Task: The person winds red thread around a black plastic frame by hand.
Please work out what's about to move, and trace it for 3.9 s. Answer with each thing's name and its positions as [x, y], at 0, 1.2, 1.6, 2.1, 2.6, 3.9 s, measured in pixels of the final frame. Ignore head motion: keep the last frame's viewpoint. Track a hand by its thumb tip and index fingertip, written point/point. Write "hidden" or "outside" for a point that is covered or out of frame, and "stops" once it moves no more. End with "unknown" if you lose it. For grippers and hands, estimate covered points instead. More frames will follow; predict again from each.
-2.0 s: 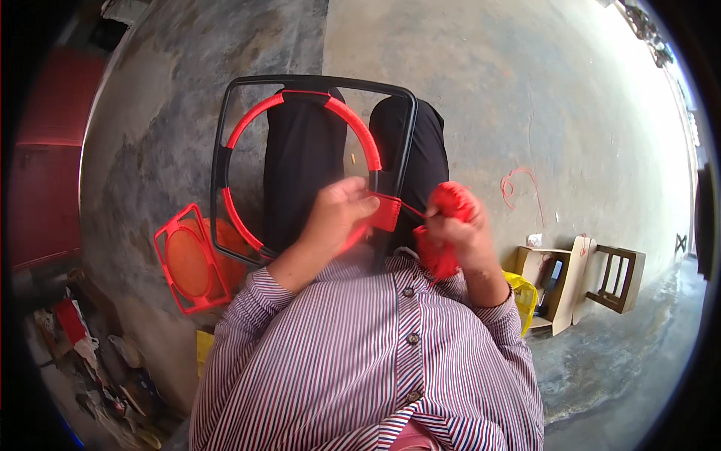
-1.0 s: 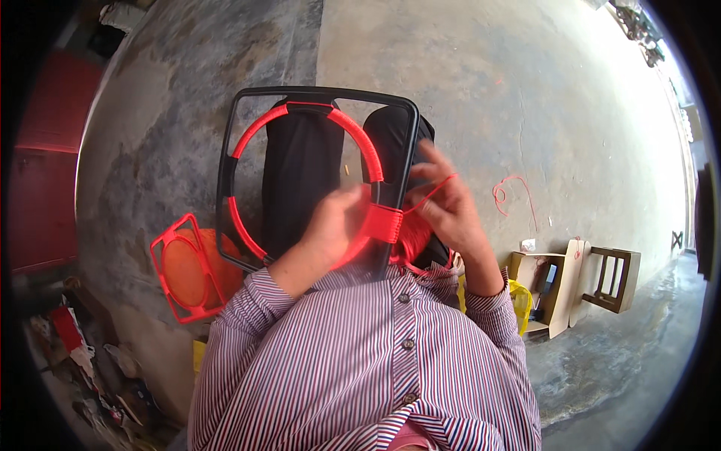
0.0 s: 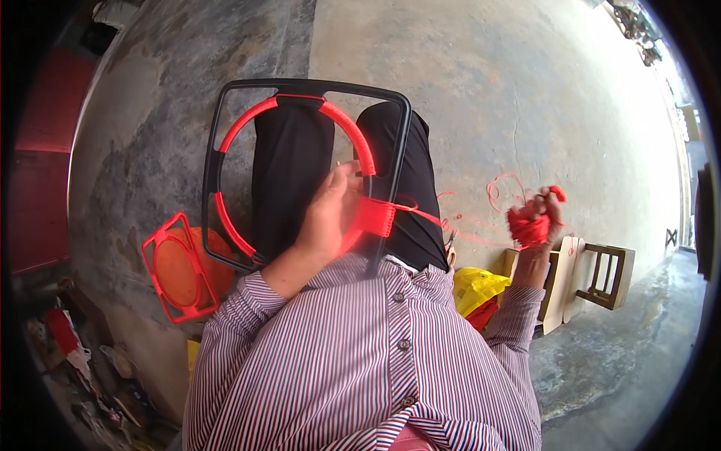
bundle of red thread: [533, 221] [463, 244] [445, 170] [333, 168] [520, 236] [457, 224]
left hand: [338, 168]/[365, 163] [359, 204]/[381, 193] [338, 177]/[360, 167] [359, 210]/[368, 176] [360, 196]/[372, 188] [374, 205]/[371, 202]
right hand: [547, 195]/[542, 198] [457, 228]/[457, 232] [438, 190]/[441, 167] [399, 211]/[406, 192] [557, 232]/[541, 223] [448, 210]/[452, 199]

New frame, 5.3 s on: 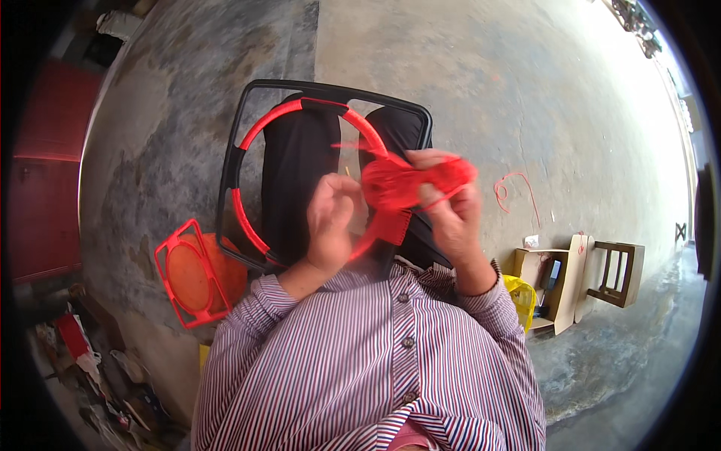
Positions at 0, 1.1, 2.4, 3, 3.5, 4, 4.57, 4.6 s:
bundle of red thread: [411, 182] [451, 232] [397, 184] [483, 228] [551, 216] [472, 228] [436, 207] [431, 205]
left hand: [346, 200]/[355, 186] [372, 201]/[396, 188] [371, 206]/[385, 190] [379, 203]/[390, 192] [382, 205]/[388, 189] [379, 208]/[383, 195] [338, 176]/[369, 173] [340, 173]/[374, 175]
right hand: [415, 199]/[416, 176] [439, 215]/[445, 221] [430, 209]/[429, 191] [476, 211]/[467, 194] [549, 194]/[548, 192] [456, 219]/[458, 213] [439, 236]/[428, 211] [433, 223]/[424, 198]

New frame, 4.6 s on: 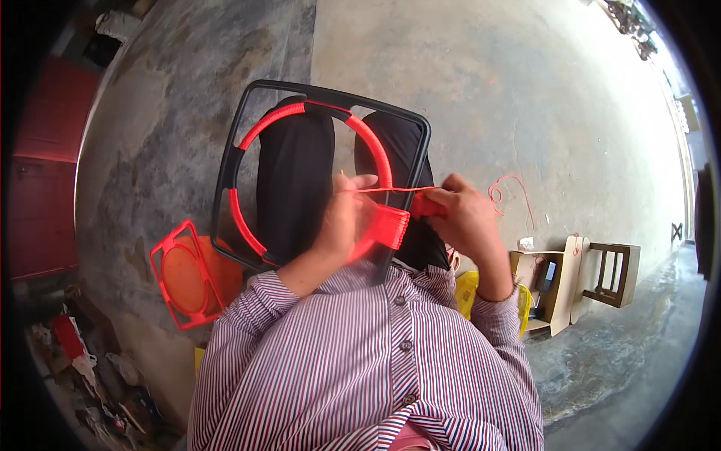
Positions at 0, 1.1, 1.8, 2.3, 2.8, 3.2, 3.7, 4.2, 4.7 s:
bundle of red thread: [428, 206] [534, 213] [433, 231] [443, 241] [517, 236] [379, 190] [347, 177] [487, 214] [531, 223]
left hand: [339, 175]/[371, 177] [366, 189]/[377, 177] [375, 205]/[392, 191] [371, 203]/[393, 191] [364, 201]/[382, 187] [365, 193]/[367, 162] [373, 211]/[381, 186] [380, 208]/[394, 192] [378, 200]/[389, 186]
right hand: [430, 223]/[421, 199] [544, 191]/[538, 186] [422, 219]/[420, 212] [437, 224]/[437, 223] [523, 221]/[520, 217] [395, 205]/[386, 180] [404, 217]/[411, 189] [540, 225]/[527, 194] [546, 196]/[547, 177]

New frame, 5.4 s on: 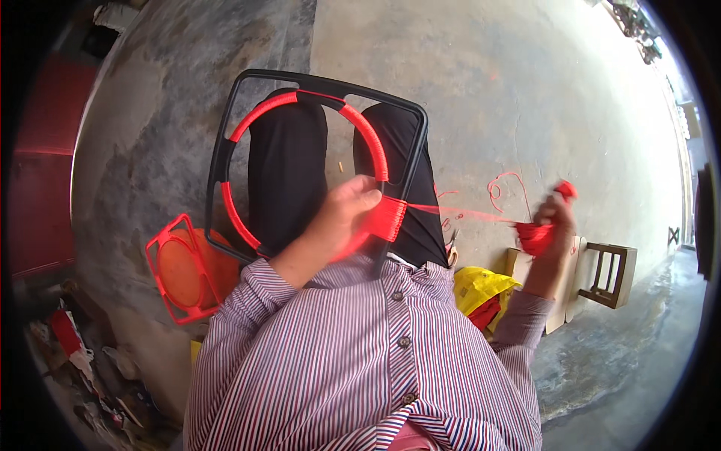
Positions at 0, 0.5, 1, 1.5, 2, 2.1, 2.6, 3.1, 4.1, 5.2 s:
bundle of red thread: [542, 228] [432, 249] [359, 196] [486, 245] [449, 229] [446, 224] [452, 238] [379, 183] [553, 242] [578, 253]
left hand: [376, 192]/[385, 186] [355, 165]/[399, 180] [363, 195]/[353, 169] [360, 175]/[365, 164] [366, 188]/[395, 176] [371, 193]/[399, 182] [374, 196]/[394, 186] [355, 180]/[366, 154] [375, 186]/[390, 177] [372, 171]/[396, 177]
right hand: [556, 196]/[557, 197] [425, 250]/[418, 209] [378, 205]/[380, 154] [474, 231]/[472, 229] [435, 219]/[427, 201] [429, 211]/[427, 205] [440, 217]/[445, 219] [389, 189]/[390, 157] [586, 236]/[573, 220] [598, 247]/[593, 238]

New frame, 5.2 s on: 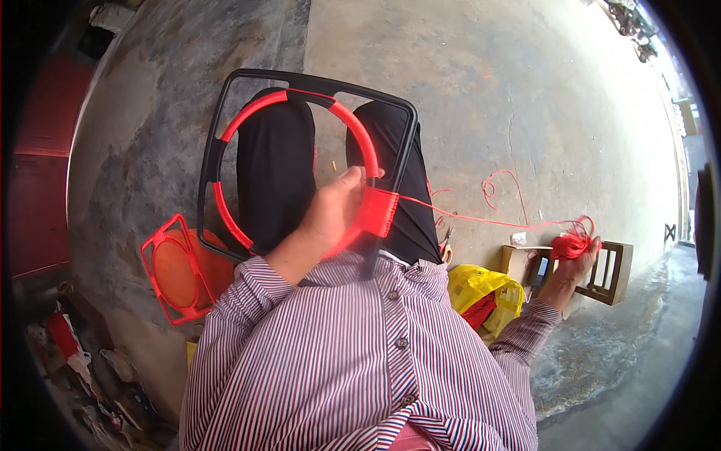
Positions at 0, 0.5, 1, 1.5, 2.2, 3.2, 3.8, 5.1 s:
bundle of red thread: [572, 242] [406, 236] [388, 161] [534, 228] [451, 229] [378, 160] [407, 177] [573, 232]
left hand: [356, 170]/[381, 175] [352, 173]/[381, 172] [348, 197]/[338, 162] [341, 163]/[366, 157] [359, 187]/[381, 181] [350, 187]/[355, 159] [354, 196]/[368, 178] [352, 173]/[374, 175]
right hand: [591, 236]/[586, 227] [400, 208]/[402, 144] [405, 168]/[403, 142] [560, 208]/[553, 209] [446, 201]/[448, 211] [378, 168]/[390, 144] [442, 193]/[445, 171] [591, 213]/[587, 219]

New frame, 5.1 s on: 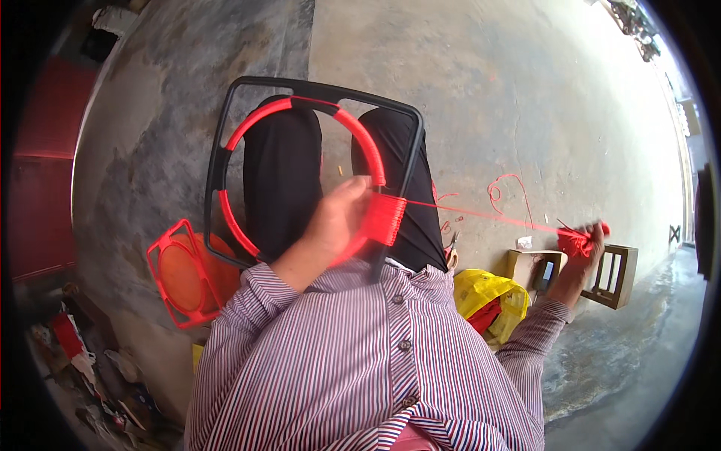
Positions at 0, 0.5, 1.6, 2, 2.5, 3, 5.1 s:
bundle of red thread: [579, 240] [423, 248] [450, 216] [505, 215] [446, 226] [447, 244] [559, 238]
left hand: [362, 180]/[384, 182] [353, 175]/[397, 182] [360, 194]/[363, 174] [363, 190]/[383, 166] [367, 199]/[393, 182] [364, 200]/[387, 190] [364, 190]/[379, 180]
right hand: [598, 221]/[593, 227] [397, 236]/[395, 188] [473, 224]/[474, 210] [528, 190]/[518, 188] [430, 205]/[433, 208] [432, 228]/[438, 230] [586, 228]/[574, 216]

